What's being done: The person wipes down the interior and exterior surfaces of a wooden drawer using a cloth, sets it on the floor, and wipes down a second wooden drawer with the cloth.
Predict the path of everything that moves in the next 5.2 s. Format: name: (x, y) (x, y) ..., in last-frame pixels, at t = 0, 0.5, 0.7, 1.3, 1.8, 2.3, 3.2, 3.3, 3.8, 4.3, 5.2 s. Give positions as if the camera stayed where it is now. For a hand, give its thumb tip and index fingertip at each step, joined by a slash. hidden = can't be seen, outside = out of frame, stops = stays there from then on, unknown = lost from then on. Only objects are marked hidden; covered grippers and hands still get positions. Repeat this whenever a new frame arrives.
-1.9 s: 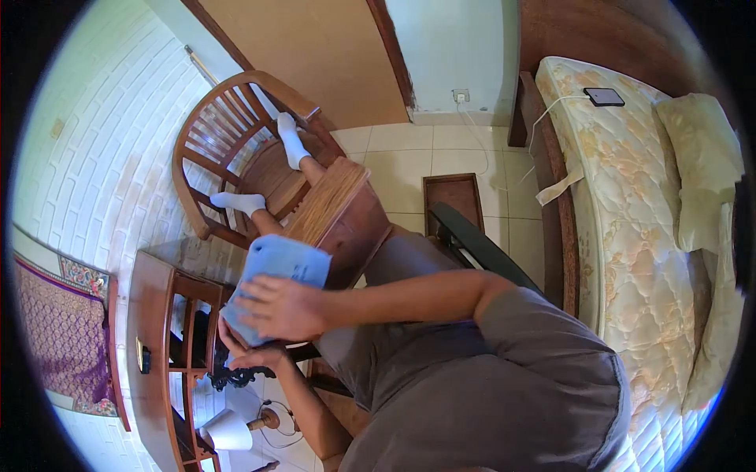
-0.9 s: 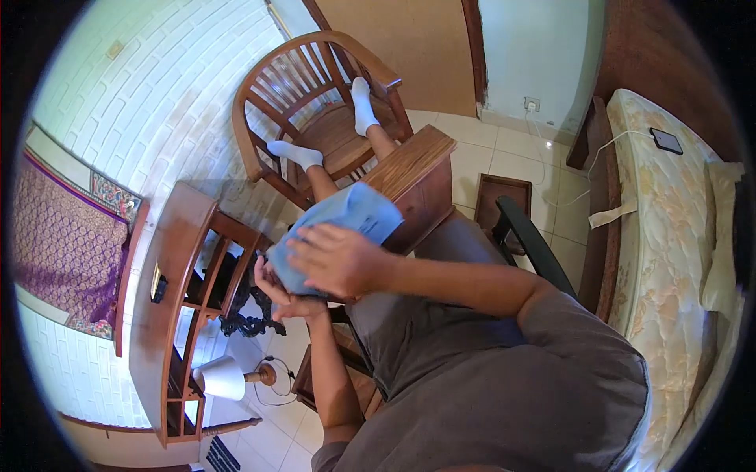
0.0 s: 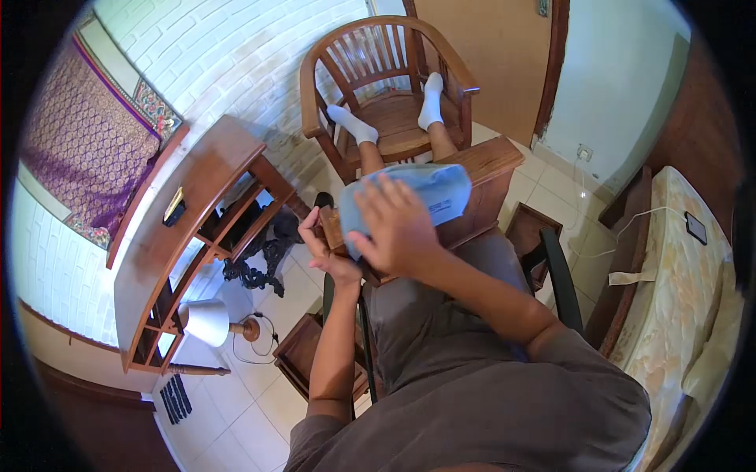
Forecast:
wooden drawer with knob: (455, 218) (416, 224) (423, 212) (424, 186) (443, 215) (435, 204) (422, 201) (413, 212) (413, 213) (422, 194) (446, 184)
light blue cloth: (411, 198) (480, 164) (523, 154) (518, 171) (487, 136) (493, 136) (486, 134) (467, 139) (450, 139) (487, 122) (544, 128)
left hand: (307, 266)/(319, 208) (330, 228)/(313, 209) (331, 229)/(316, 211) (292, 226)/(297, 205) (407, 235)/(368, 180) (422, 219)/(372, 157) (389, 220)/(345, 161) (387, 223)/(345, 164) (386, 222)/(345, 161) (383, 219)/(336, 163) (389, 223)/(347, 162)
right hand: (359, 231)/(361, 192) (454, 196)/(451, 170) (525, 152)/(521, 144) (532, 156)/(505, 109) (399, 216)/(439, 127) (441, 172)/(447, 131) (433, 166)/(432, 121) (408, 173)/(404, 132) (406, 192)/(404, 142) (438, 151)/(441, 122) (560, 115)/(544, 127)

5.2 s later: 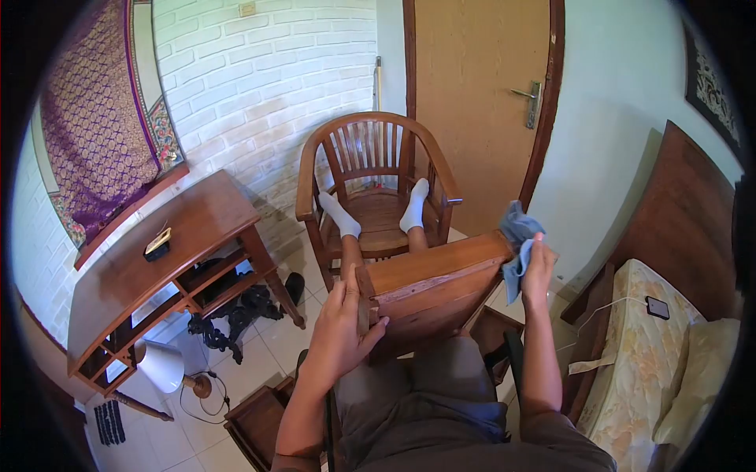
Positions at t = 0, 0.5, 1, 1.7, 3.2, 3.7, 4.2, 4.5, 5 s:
wooden drawer with knob: (431, 293) (406, 283) (407, 326) (443, 325) (416, 318) (415, 332) (450, 321) (418, 320) (422, 310)
light blue cloth: (517, 245) (492, 274) (434, 297) (394, 308) (495, 269) (462, 293) (413, 305) (495, 279) (497, 291)
left hand: (380, 321)/(353, 264) (347, 329)/(315, 268) (373, 337)/(360, 301) (352, 327)/(351, 314) (361, 344)/(353, 314) (364, 349)/(352, 320) (356, 345)/(345, 318) (362, 347)/(348, 319) (357, 343)/(347, 309)
right hand: (533, 235)/(518, 244) (455, 283)/(472, 232) (395, 335)/(387, 283) (355, 344)/(344, 306) (476, 283)/(479, 257) (426, 307)/(452, 271) (370, 343)/(371, 304) (471, 295)/(485, 263) (500, 280)/(502, 269)

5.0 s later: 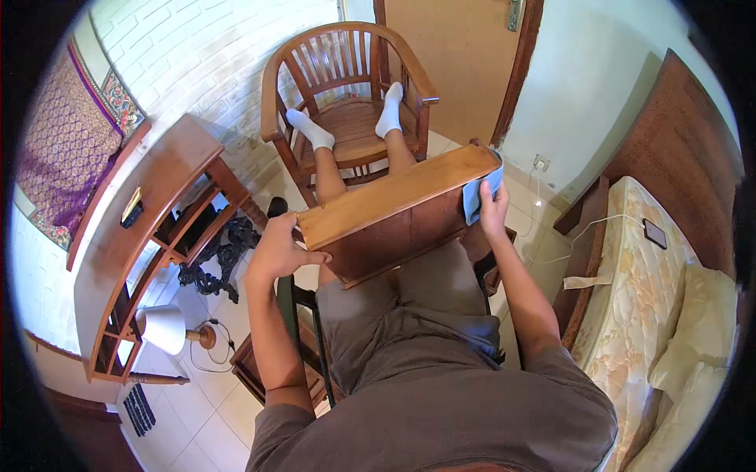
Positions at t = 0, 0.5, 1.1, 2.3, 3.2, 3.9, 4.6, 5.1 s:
wooden drawer with knob: (396, 215) (390, 218) (368, 215) (385, 211) (378, 209) (370, 209) (374, 207) (368, 208)
light blue cloth: (481, 191) (487, 182) (434, 153) (352, 185) (326, 190) (436, 154) (455, 152) (427, 156)
left hand: (326, 259)/(313, 223) (320, 264)/(307, 231) (330, 287)/(310, 194) (325, 251)/(312, 207) (315, 245)/(301, 200) (329, 249)/(303, 191) (325, 242)/(305, 188) (324, 241)/(301, 183)
right hand: (483, 179)/(485, 167) (489, 172)/(487, 146) (397, 210)/(408, 94) (325, 233)/(308, 201) (301, 236)/(284, 192) (429, 154)/(429, 135) (430, 160)/(447, 124) (382, 165)/(393, 136)

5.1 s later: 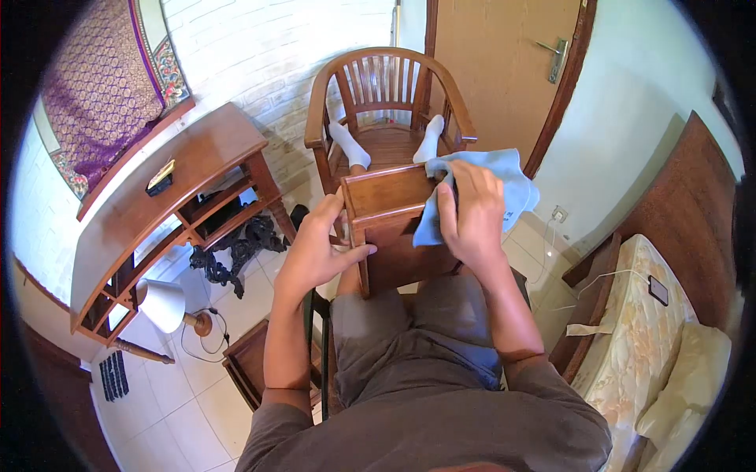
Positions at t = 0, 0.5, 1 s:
right hand: (438, 190)/(452, 166) (474, 196)/(500, 169) (475, 218)/(476, 200)

